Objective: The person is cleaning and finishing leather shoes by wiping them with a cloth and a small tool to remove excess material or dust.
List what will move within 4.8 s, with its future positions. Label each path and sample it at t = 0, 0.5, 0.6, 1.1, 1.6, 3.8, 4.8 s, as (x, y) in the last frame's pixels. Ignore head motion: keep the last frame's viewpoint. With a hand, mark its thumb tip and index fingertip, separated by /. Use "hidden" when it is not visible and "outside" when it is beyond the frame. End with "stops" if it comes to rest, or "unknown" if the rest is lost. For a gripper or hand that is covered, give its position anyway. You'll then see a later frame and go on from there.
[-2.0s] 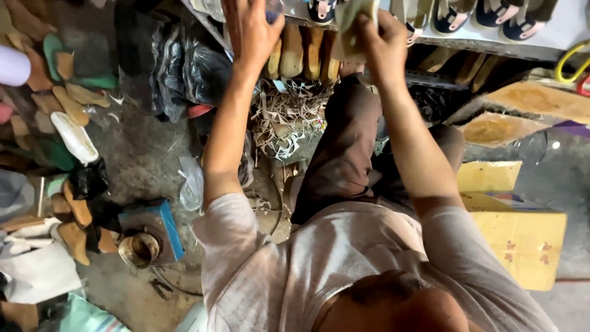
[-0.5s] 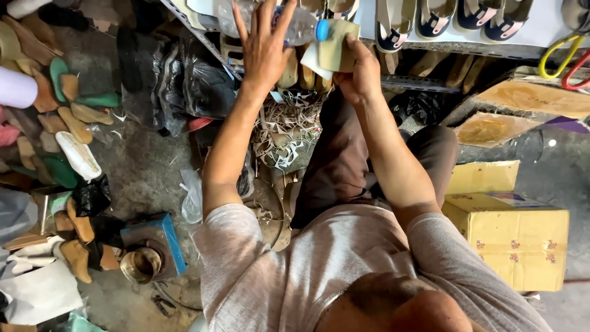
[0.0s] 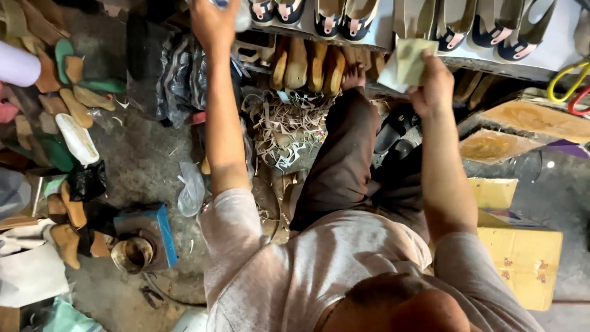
clear plastic bottle with blue cap: (232, 13) outside outside outside outside stops
pale green and white wiping cloth: (408, 64) (411, 57) (412, 56) (404, 53) (408, 77) (478, 93) (463, 96)
pink strappy shoe with cream sole: (415, 18) (415, 18) (415, 18) (417, 13) (415, 22) (413, 140) (400, 144)
right hand: (423, 54)/(419, 56) (426, 46)/(422, 52) (426, 45)/(420, 50) (409, 48)/(407, 50) (417, 63)/(415, 74) (488, 104)/(478, 99) (469, 111)/(457, 99)

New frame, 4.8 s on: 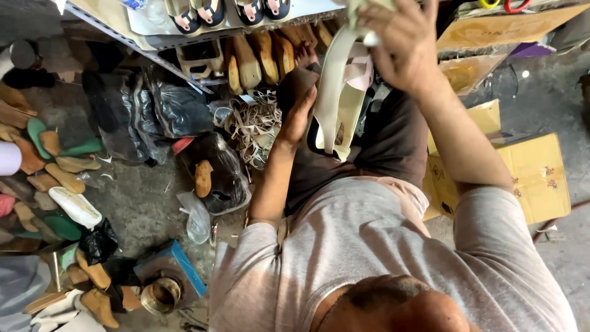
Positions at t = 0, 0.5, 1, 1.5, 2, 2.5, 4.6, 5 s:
pale green and white wiping cloth: (367, 18) (366, 25) (377, 13) (377, 23) (370, 23) (365, 30) hidden (362, 38)
pink strappy shoe with cream sole: (341, 90) (339, 92) (344, 87) (345, 80) (348, 73) (345, 69) (352, 72) (344, 61)
left hand: (313, 87)/(325, 75) (311, 88)/(333, 81) (313, 88)/(335, 81) (313, 89)/(333, 78) (317, 82)/(322, 58) (316, 83)/(326, 60) (324, 85)/(327, 69) (320, 81)/(323, 59)
right hand: (378, 30)/(363, 24) (371, 42)/(361, 32) (382, 34)/(365, 21) (378, 36)/(369, 22) (366, 37)/(360, 31) (371, 43)/(367, 40) unknown

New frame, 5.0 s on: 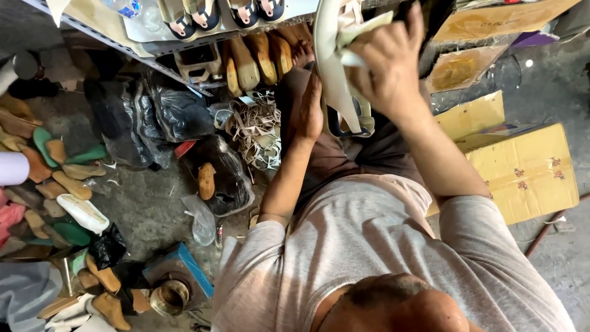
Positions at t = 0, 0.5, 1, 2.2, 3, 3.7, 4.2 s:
pale green and white wiping cloth: (356, 39) (349, 50) (360, 40) (343, 45) (340, 48) (379, 21) (354, 21)
pink strappy shoe with cream sole: (339, 61) (334, 57) (337, 57) (323, 50) (324, 45) (326, 53) (341, 72)
left hand: (316, 83)/(318, 60) (312, 84)/(317, 62) (311, 83)/(315, 62) (305, 73)/(309, 49) (312, 78)/(313, 52) (295, 77)/(299, 56) (307, 84)/(331, 78)
right hand: (357, 53)/(355, 48) (356, 58)/(350, 52) (362, 46)/(358, 49) (347, 54)/(340, 45) (344, 46)/(337, 42) (378, 26)/(374, 23) (366, 19)/(353, 15)

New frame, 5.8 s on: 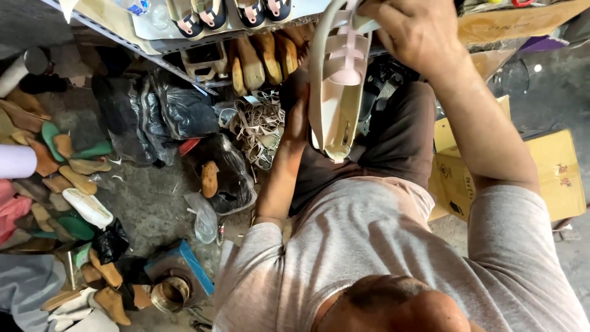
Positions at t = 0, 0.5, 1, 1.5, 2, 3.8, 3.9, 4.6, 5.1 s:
pale green and white wiping cloth: (364, 18) (361, 28) (364, 21) (368, 13) (378, 3) (373, 12) (368, 27) (367, 32) (365, 43)
pink strappy shoe with cream sole: (339, 76) (330, 73) (340, 76) (343, 79) (342, 82) (343, 84) (342, 92) (338, 64) (337, 65)
left hand: (311, 87)/(334, 78) (306, 93)/(327, 84) (313, 90)/(333, 82) (309, 87)/(337, 78) (304, 88)/(330, 59) (309, 93)/(332, 86) (308, 90)/(332, 82) (314, 77)/(326, 36) (318, 86)/(327, 43)
right hand: (382, 8)/(368, 9) (377, 20)/(361, 24) unknown

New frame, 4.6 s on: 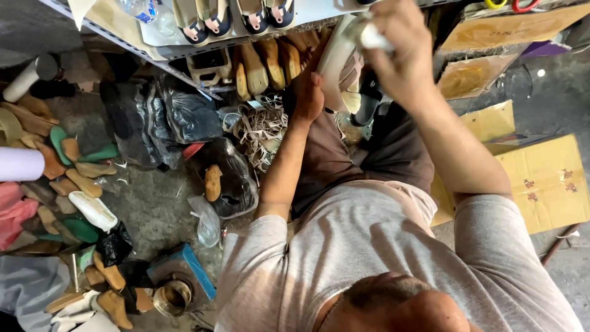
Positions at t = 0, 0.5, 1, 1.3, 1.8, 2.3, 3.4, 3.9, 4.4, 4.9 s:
pale green and white wiping cloth: (368, 34) (366, 44) (361, 52) (364, 41) (360, 37) (359, 38) hidden hidden (376, 35) (346, 43)
pink strappy shoe with cream sole: (340, 66) (339, 67) (336, 69) (337, 88) (332, 103) (328, 96) hidden (340, 66) (339, 56) (329, 52)
left hand: (316, 79)/(328, 39) (321, 88)/(329, 46) (318, 88)/(325, 44) (299, 96)/(324, 65) (301, 65)/(355, 85) (315, 55)/(369, 74) (306, 43)/(329, 39) (321, 88)/(328, 81) (314, 51)/(330, 40) (298, 58)/(331, 42)
right hand: (362, 29)/(360, 30) (364, 42)/(359, 41) (350, 54)/(350, 52) (354, 37)/(352, 37) (349, 38)/(345, 36) (361, 37)/(355, 41) unknown

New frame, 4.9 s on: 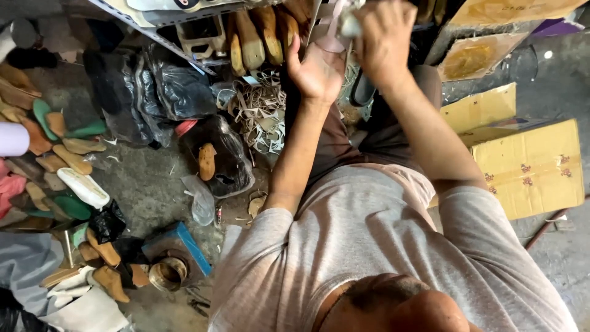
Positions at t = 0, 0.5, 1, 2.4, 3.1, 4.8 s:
pale green and white wiping cloth: (348, 20) (347, 31) (362, 16) (353, 32) (345, 45) hidden
left hand: (296, 36)/(332, 18) (293, 36)/(334, 22) (295, 40)/(329, 19) (285, 38)/(322, 12) (286, 39)/(328, 14) (291, 39)/(331, 20)
right hand: (359, 28)/(357, 11) (356, 35)/(353, 26) (368, 21)/outside (356, 35)/(350, 22) (349, 40)/(341, 34) unknown

